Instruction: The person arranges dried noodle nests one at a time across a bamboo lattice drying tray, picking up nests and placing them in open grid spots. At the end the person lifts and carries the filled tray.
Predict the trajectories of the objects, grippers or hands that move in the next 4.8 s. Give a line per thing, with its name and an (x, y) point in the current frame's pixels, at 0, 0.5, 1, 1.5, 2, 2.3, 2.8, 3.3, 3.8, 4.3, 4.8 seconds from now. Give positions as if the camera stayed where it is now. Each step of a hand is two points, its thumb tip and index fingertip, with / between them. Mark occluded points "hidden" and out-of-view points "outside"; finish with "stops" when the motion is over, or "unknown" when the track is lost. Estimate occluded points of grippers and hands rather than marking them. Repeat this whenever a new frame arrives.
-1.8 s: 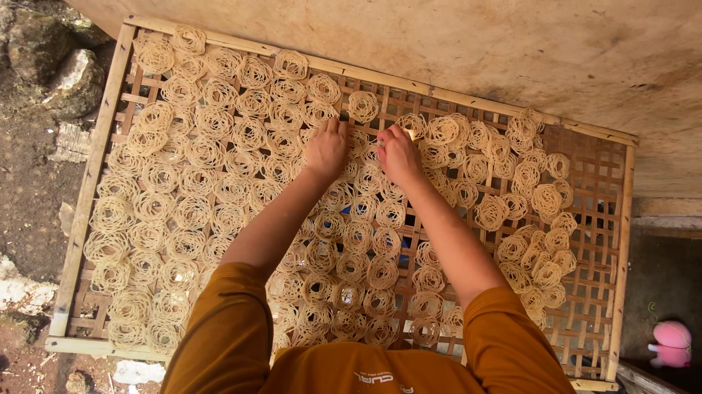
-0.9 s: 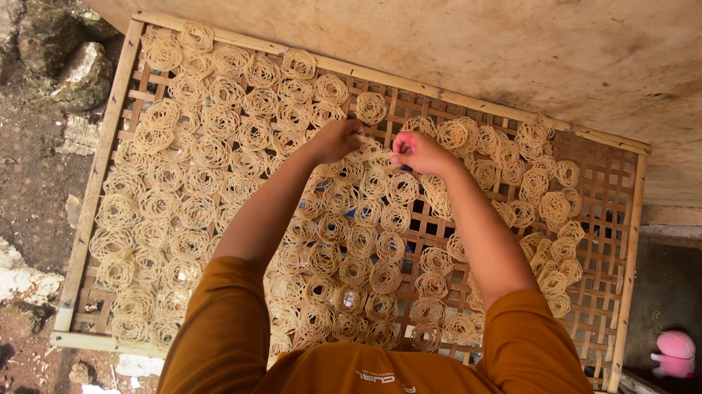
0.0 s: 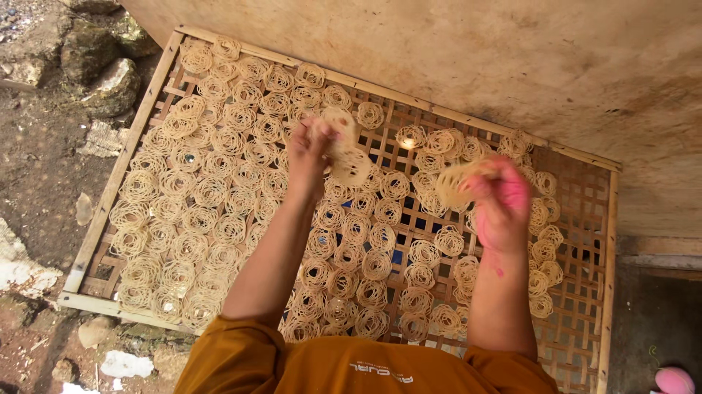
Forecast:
dried noodle nest cluster: (341, 142) (322, 171) (320, 159) stops
dried noodle nest cluster: (463, 182) (391, 244) (436, 213) hidden hidden hidden hidden hidden hidden hidden hidden
dried noodle nest: hidden (366, 178) (362, 178) (364, 185) (381, 169) (333, 148) (387, 134) stops
dried noodle nest: hidden (393, 184) (389, 186) (395, 203) (398, 207) (441, 200) (418, 189) stops
dried noodle nest cluster: hidden hidden hidden hidden hidden (388, 211) (384, 210) (405, 232) (454, 224) (422, 216) (487, 210)
dried noodle nest: hidden hidden hidden hidden hidden hidden hidden (352, 225) (344, 244) (366, 236) (363, 226)
dried noodle nest: hidden hidden hidden hidden hidden hidden hidden hidden hidden (390, 235) (352, 259)
left hand: (329, 125)/(331, 127) (329, 169)/(329, 160) (364, 187)/(361, 159) (365, 185)/(361, 175) (379, 166)/(379, 160) (326, 145)/(331, 136) (354, 229)/(356, 205) (351, 218)/(365, 200) (348, 229)/(351, 220) (350, 213)/(371, 225) (367, 224)/(369, 226)
right hand: (466, 179)/(466, 177) (394, 236)/(398, 234) (383, 198)/(390, 172) (387, 200)/(393, 201) (394, 205)/(399, 203) (443, 196)/(452, 175) (387, 214)/(393, 199) (410, 227)/(415, 220) (464, 224)/(474, 207) (425, 217)/(437, 202) (478, 217)/(493, 207)

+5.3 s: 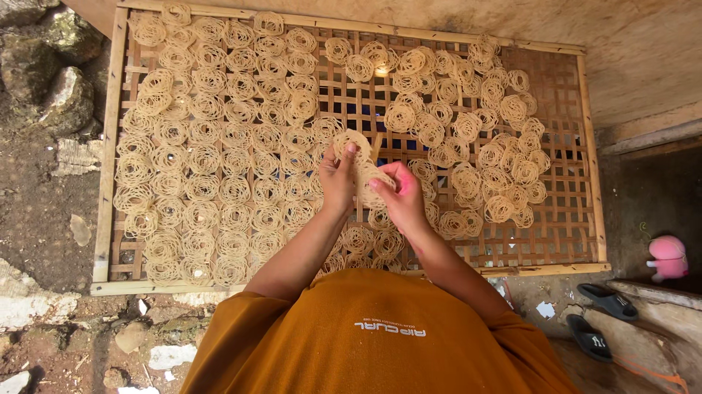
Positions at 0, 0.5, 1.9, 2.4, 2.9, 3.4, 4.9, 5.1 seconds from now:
dried noodle nest: (351, 150) (366, 152) (369, 127) stops
dried noodle nest: (374, 187) (403, 184) hidden hidden hidden hidden hidden hidden
dried noodle nest: hidden hidden (391, 201) (395, 180) (482, 137) hidden hidden hidden
dried noodle nest: hidden hidden hidden (381, 203) (380, 180) (343, 155) hidden hidden
dried noodle nest: hidden hidden hidden hidden (375, 215) (401, 179) hidden hidden
left hand: (353, 147)/(356, 144) (369, 155)/(369, 139) (381, 212)/(375, 188) (391, 210)/(386, 192) (378, 177)/(386, 179) (342, 148)/(343, 146) (359, 262)/(365, 235) (368, 257)/(371, 234)
right hand: (374, 181)/(379, 173) (408, 176)/(404, 166) (388, 199)/(399, 185) (396, 186)/(395, 170) (477, 150)/(482, 145) (414, 178)/(413, 160) (381, 261)/(387, 252) (375, 256)/(385, 249)

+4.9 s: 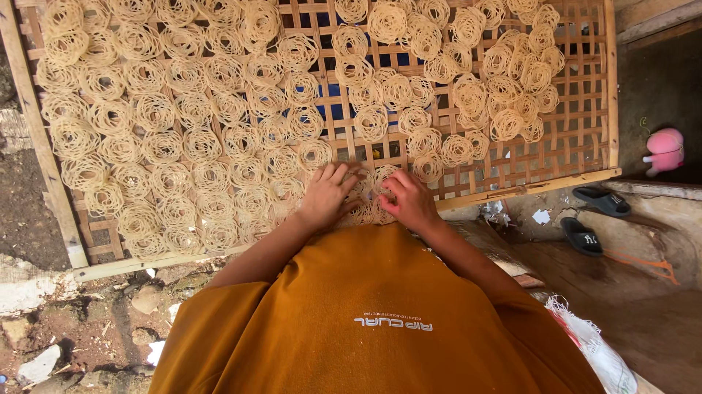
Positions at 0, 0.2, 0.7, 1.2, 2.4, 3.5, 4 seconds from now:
dried noodle nest: (385, 181) (385, 179) (416, 161) (405, 149) hidden hidden hidden
dried noodle nest: (353, 183) (357, 179) (363, 163) (363, 136) hidden hidden hidden
dried noodle nest: hidden hidden (390, 198) (385, 202) (405, 160) hidden hidden
left hand: (358, 202)/(361, 174) (366, 196)/(368, 171) (369, 181)/(367, 160) (357, 159)/(358, 152) (359, 173)/(360, 171) (289, 91)/(281, 72) (298, 81)/(286, 82)
right hand: (380, 198)/(386, 188) (374, 194)/(384, 186) (421, 165)/(427, 168) (376, 218)/(381, 197) (396, 169)/(401, 146) (306, 74)/(313, 61) (326, 63)/(326, 43)

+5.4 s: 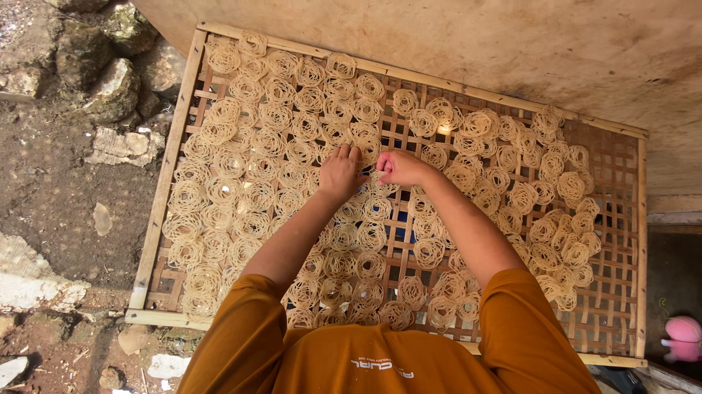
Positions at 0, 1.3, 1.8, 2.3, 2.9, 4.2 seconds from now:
dried noodle nest: (349, 162) (338, 128) (385, 163) stops
dried noodle nest: hidden (377, 206) (378, 201) (387, 231) (448, 202) hidden
left hand: (367, 180)/(355, 154) (326, 119)/(326, 123) (351, 209)/(355, 195) (376, 258)/(371, 221) (372, 204)/(389, 198) (348, 227)/(344, 226)
right hand: (378, 183)/(380, 172) (398, 194)/(405, 173) (377, 216)/(389, 191) (391, 229)/(392, 222) (448, 196)/(459, 195) (395, 286)/(400, 290)

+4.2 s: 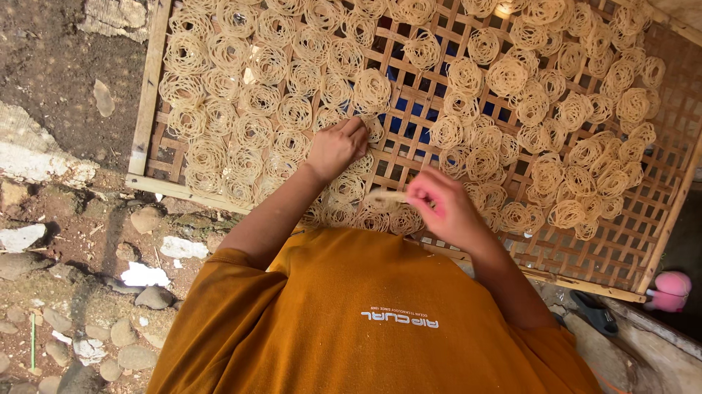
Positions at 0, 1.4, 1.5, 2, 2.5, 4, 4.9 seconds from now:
dried noodle nest: (389, 198) (416, 131) (416, 131) (416, 131) (416, 131) (416, 131) hidden
dried noodle nest: (367, 129) (369, 106) (384, 120) (384, 120) (384, 120) (384, 120) hidden
dried noodle nest: hidden (378, 192) (378, 194) (429, 167) (411, 166) hidden hidden
left hand: (363, 136)/(359, 134) (348, 109)/(355, 91) (358, 112)/(363, 97) (358, 161)/(361, 132) (358, 146)/(352, 142) (351, 153)/(352, 146) (370, 158)/(357, 116)
right hand: (406, 198)/(412, 202) (375, 197)/(387, 171) (376, 196)/(383, 182) (422, 182)/(431, 166) (373, 233)/(378, 225) (404, 160)/(374, 157) (395, 111)/(394, 104)

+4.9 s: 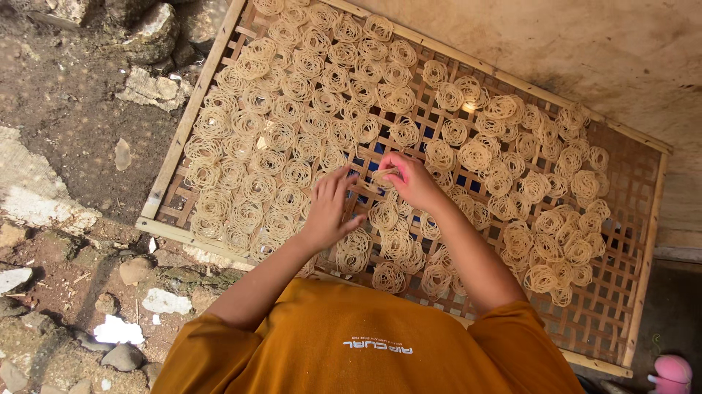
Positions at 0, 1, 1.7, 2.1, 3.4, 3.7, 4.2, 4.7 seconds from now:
dried noodle nest: hidden (411, 112) (453, 67) hidden hidden hidden hidden hidden
dried noodle nest: (378, 28) (378, 28) (378, 28) (378, 28) (378, 28) (378, 28) (382, 42) outside
left hand: (361, 218)/(351, 180) (367, 173)/(377, 155) (401, 113)/(397, 61) (387, 104)/(394, 86) (397, 123)/(396, 113) (373, 138)/(379, 116) (356, 68)/(352, 51) (354, 63)/(354, 64)
right hand: (385, 178)/(384, 172) (397, 119)/(399, 120) (471, 68)/(470, 70) (395, 120)/(401, 115) (442, 112)/(458, 98) (420, 146)/(427, 136) (393, 66)/(407, 67) (402, 52)/(406, 41)

